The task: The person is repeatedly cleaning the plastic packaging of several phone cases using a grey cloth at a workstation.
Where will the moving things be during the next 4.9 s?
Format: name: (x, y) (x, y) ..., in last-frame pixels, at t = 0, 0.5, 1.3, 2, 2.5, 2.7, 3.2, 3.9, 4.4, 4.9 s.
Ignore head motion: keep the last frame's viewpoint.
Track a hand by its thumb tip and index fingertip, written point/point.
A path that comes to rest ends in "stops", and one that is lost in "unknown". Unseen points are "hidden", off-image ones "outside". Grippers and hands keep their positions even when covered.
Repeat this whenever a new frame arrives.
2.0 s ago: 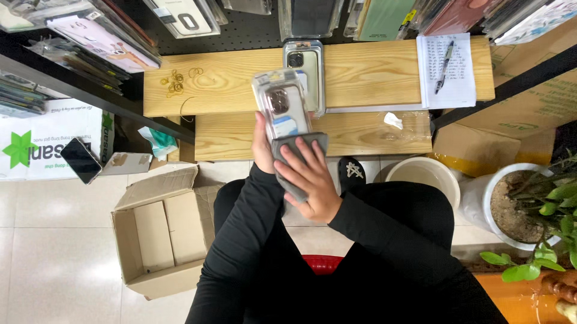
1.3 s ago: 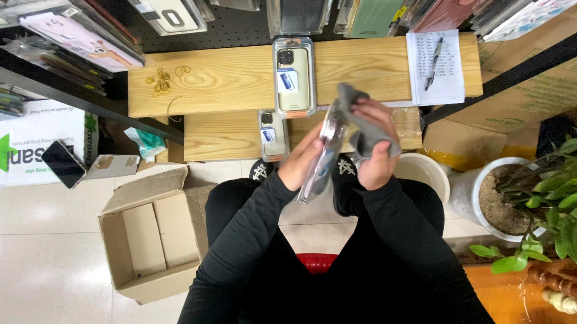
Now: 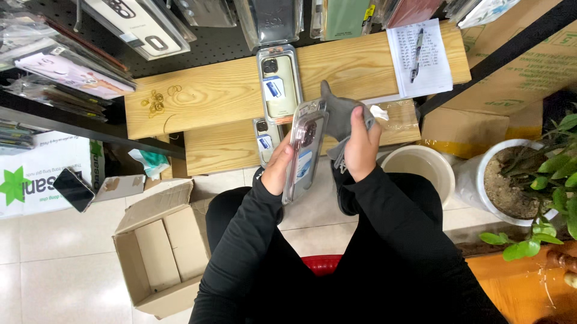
clear rose-trimmed phone case in plastic packaging: (304, 151) (309, 158) (309, 154) (308, 155) (268, 136) (250, 133) (259, 129) (232, 125) (252, 127) (247, 113)
grey cleaning cloth: (343, 119) (339, 135) (331, 120) (317, 128) (284, 156) (280, 172) (276, 171) (303, 151) (282, 155) (299, 148)
left hand: (290, 143)/(305, 116) (305, 150)/(313, 122) (301, 149)/(311, 119) (309, 148)/(309, 116) (257, 127)/(256, 103) (235, 116)/(232, 96) (230, 119)/(266, 112) (198, 124)/(236, 100) (217, 123)/(263, 103) (221, 119)/(243, 100)
right hand: (362, 110)/(346, 114) (362, 126)/(333, 114) (347, 121)/(327, 108) (319, 141)/(314, 113) (279, 172)/(270, 152) (272, 186)/(264, 171) (270, 197)/(259, 182) (307, 142)/(295, 137) (280, 183)/(266, 170) (311, 156)/(290, 139)

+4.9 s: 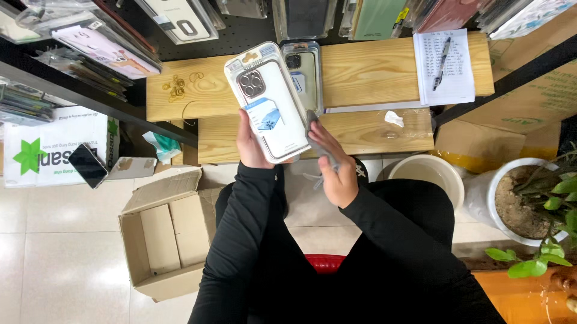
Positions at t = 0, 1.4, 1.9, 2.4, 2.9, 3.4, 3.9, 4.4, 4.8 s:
clear rose-trimmed phone case in plastic packaging: (269, 103) (286, 106) (331, 134) (327, 143) (325, 147) (321, 139) (269, 116) (316, 149) (266, 120)
grey cleaning cloth: (318, 142) (334, 144) (366, 107) (354, 122) (350, 122) (335, 128) (317, 155) (324, 119) (289, 158)
left hand: (243, 106)/(265, 90) (255, 115)/(282, 98) (306, 132)/(324, 128) (307, 132)/(333, 122) (324, 140)/(335, 118) (301, 124)/(329, 117) (248, 112)/(269, 100) (313, 128)/(327, 111) (241, 111)/(270, 96)
right hand: (330, 150)/(310, 133) (334, 136)/(317, 117) (372, 114)/(358, 89) (356, 126)/(341, 104) (364, 141)/(343, 106) (311, 157)/(309, 121) (321, 151)/(302, 126) (317, 152)/(312, 113) (282, 188)/(268, 162)

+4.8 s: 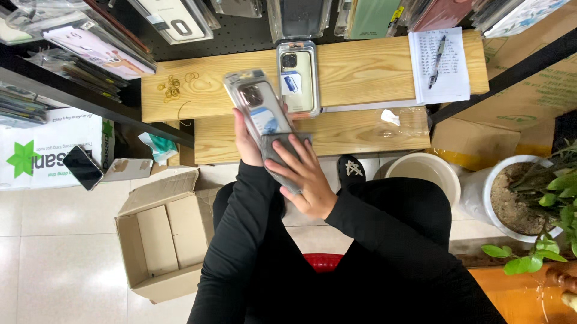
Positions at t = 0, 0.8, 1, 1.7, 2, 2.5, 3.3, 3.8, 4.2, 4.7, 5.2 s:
clear rose-trimmed phone case in plastic packaging: (262, 119) (338, 154) (340, 166) (325, 139) (312, 126) (258, 101) (317, 130) (258, 107) (260, 119) (279, 135) (238, 101)
grey cleaning cloth: (286, 157) (368, 127) (365, 122) (364, 115) (353, 119) (317, 155) (357, 112) (320, 150) (321, 150) (333, 142) (314, 160)
left hand: (237, 110)/(267, 95) (350, 157)/(343, 116) (345, 171)/(350, 128) (304, 135)/(327, 115) (288, 117)/(306, 108) (233, 100)/(259, 84) (291, 115)/(309, 112) (221, 113)/(248, 85) (261, 143)/(247, 94) (319, 165)/(271, 104) (274, 98)/(205, 96)
right hand: (279, 188)/(265, 162) (407, 129)/(362, 93) (391, 126)/(346, 109) (389, 101)/(376, 104) (365, 114)/(348, 92) (325, 144)/(311, 124) (365, 112)/(352, 88) (333, 128)/(314, 121) (337, 126)/(321, 122) (343, 119)/(327, 116) (339, 132)/(325, 131)

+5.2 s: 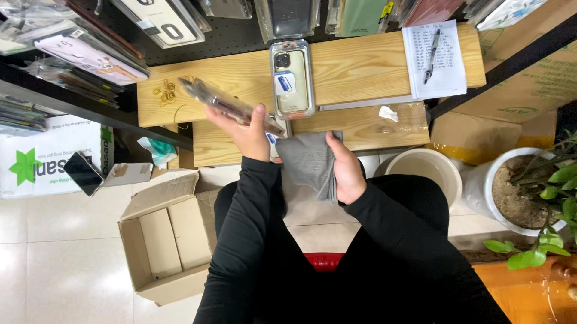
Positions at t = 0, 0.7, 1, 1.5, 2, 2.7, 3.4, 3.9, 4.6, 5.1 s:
clear rose-trimmed phone case in plastic packaging: (231, 106) (272, 113) (295, 107) (322, 123) (330, 134) (326, 125) (308, 120) (309, 138) (296, 136) (242, 117)
grey cleaning cloth: (309, 162) (291, 159) (314, 142) (339, 113) (352, 120) (364, 108) (349, 117) (353, 115) (298, 144) (290, 155)
left hand: (267, 102)/(198, 102) (274, 109)/(254, 97) (294, 141)/(287, 101) (330, 176)/(316, 111) (330, 173)/(332, 118) (333, 166)/(320, 111) (281, 120)/(273, 105) (290, 120)/(314, 115) (271, 118)/(293, 106) (214, 112)/(232, 92)
right hand: (333, 133)/(320, 133) (285, 185)/(278, 161) (312, 164)/(303, 138) (332, 144)/(328, 108) (365, 121)/(345, 100) (392, 105)/(378, 102) (350, 114)/(340, 98) (379, 112)/(360, 113) (283, 175)/(275, 137) (287, 174)/(269, 154)

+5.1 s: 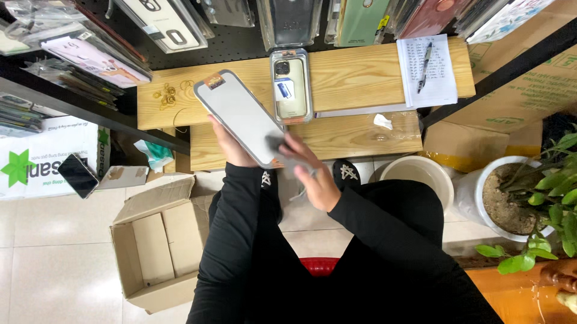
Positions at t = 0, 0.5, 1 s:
clear rose-trimmed phone case in plastic packaging: (243, 119) (320, 160) (319, 156)
grey cleaning cloth: (290, 157) (327, 122) (329, 118)
left hand: (217, 113)/(234, 95) (304, 144)/(311, 116) (302, 136)/(310, 110)
right hand: (287, 175)/(270, 155) (324, 149)/(319, 105) (318, 143)/(314, 108)

